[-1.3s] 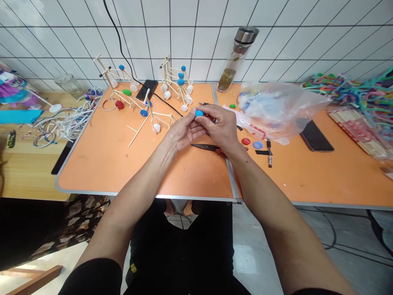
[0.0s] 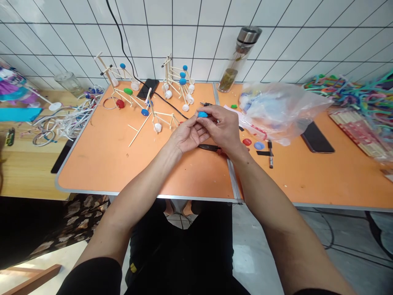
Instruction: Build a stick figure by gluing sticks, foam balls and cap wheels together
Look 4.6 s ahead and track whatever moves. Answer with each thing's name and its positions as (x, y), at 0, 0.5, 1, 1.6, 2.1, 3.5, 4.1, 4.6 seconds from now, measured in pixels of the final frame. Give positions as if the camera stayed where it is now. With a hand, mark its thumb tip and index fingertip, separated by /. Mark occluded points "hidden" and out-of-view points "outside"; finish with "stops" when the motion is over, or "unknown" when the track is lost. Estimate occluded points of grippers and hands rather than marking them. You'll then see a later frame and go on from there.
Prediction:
left hand: (199, 113)/(207, 113) (199, 109)/(205, 115) (204, 105)/(203, 118) (206, 107)/(202, 118) (201, 105)/(201, 115) (200, 104)/(202, 115) (195, 103)/(206, 115) (197, 106)/(206, 115)

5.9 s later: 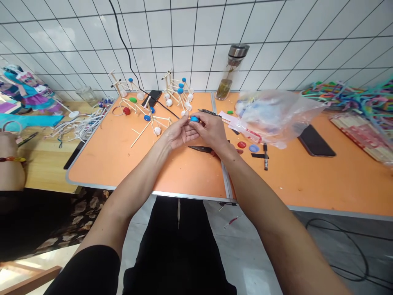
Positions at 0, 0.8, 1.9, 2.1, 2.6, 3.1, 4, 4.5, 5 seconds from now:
left hand: (191, 113)/(197, 119) (192, 114)/(197, 117) (190, 116)/(190, 122) (187, 116)/(188, 123) (187, 119)/(190, 123) stops

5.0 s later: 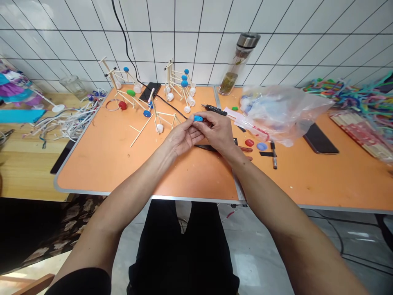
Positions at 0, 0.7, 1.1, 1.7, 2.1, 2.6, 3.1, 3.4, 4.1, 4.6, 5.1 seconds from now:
left hand: (194, 114)/(200, 119) (194, 116)/(197, 114) (195, 113)/(196, 118) (195, 111)/(197, 116) (196, 112)/(196, 119) (195, 113)/(197, 120) (193, 110)/(198, 117) (193, 114)/(196, 117) (194, 114)/(198, 117) (194, 116)/(195, 115) (196, 117)/(193, 114)
right hand: (195, 122)/(190, 118) (194, 123)/(191, 112) (196, 121)/(192, 114) (195, 121)/(191, 117) (194, 123)/(190, 118) (195, 123)/(190, 119) (194, 120)/(191, 115) (192, 122)/(189, 116) (194, 122)/(191, 116) (195, 123)/(192, 109) (192, 122)/(190, 114)

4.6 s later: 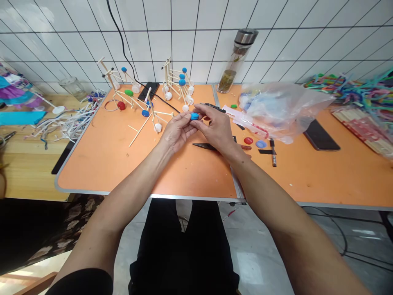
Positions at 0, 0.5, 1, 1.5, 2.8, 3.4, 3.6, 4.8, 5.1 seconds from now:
right hand: (193, 122)/(190, 108) (190, 121)/(187, 113) (191, 120)/(188, 114) (191, 122)/(188, 112) (192, 122)/(190, 111) (192, 123)/(189, 115) stops

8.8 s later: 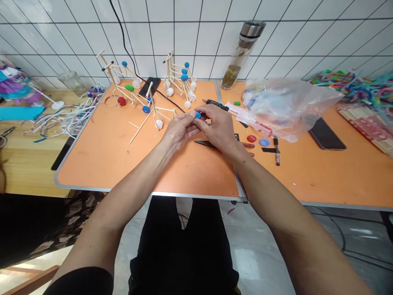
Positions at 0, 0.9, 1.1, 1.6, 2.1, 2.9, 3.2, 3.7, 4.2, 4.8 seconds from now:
left hand: (194, 110)/(198, 113) (195, 111)/(197, 114) (195, 110)/(197, 113) (195, 109)/(197, 111) (191, 105)/(196, 109) (197, 109)/(198, 113) (197, 109)/(198, 113) (195, 108)/(200, 111) (192, 103)/(201, 109) (192, 100)/(200, 113)

